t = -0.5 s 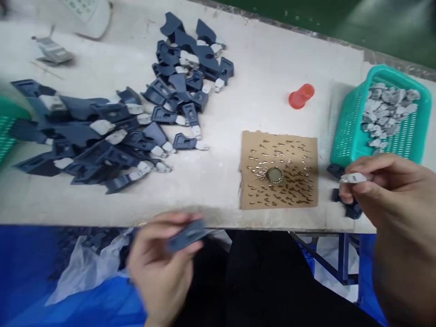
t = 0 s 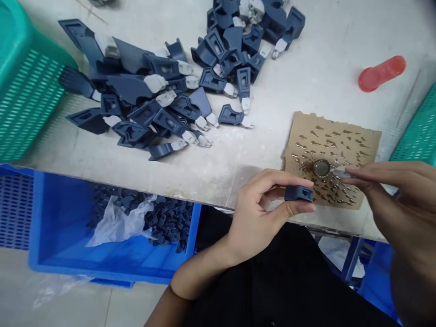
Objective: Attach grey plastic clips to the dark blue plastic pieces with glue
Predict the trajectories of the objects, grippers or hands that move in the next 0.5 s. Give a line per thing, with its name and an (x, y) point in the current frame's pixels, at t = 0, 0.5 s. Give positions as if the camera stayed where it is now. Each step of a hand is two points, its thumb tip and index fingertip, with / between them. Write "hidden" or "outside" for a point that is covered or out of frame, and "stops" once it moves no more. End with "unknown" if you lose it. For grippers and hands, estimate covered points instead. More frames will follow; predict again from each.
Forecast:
dark blue plastic piece: (298, 193) (282, 190)
grey plastic clip: (378, 175) (335, 170)
left hand: (323, 210)/(315, 191) (307, 217)/(297, 186)

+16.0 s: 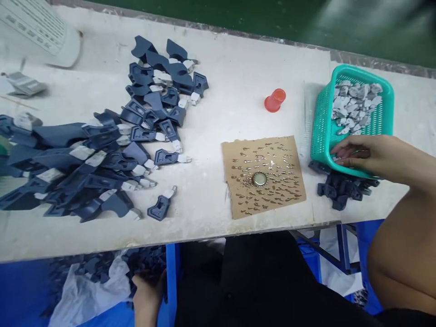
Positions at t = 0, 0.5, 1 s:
grey plastic clip: hidden (359, 154) (374, 151)
right hand: (332, 164)/(335, 153) (359, 155)/(354, 144) (368, 154)/(371, 143)

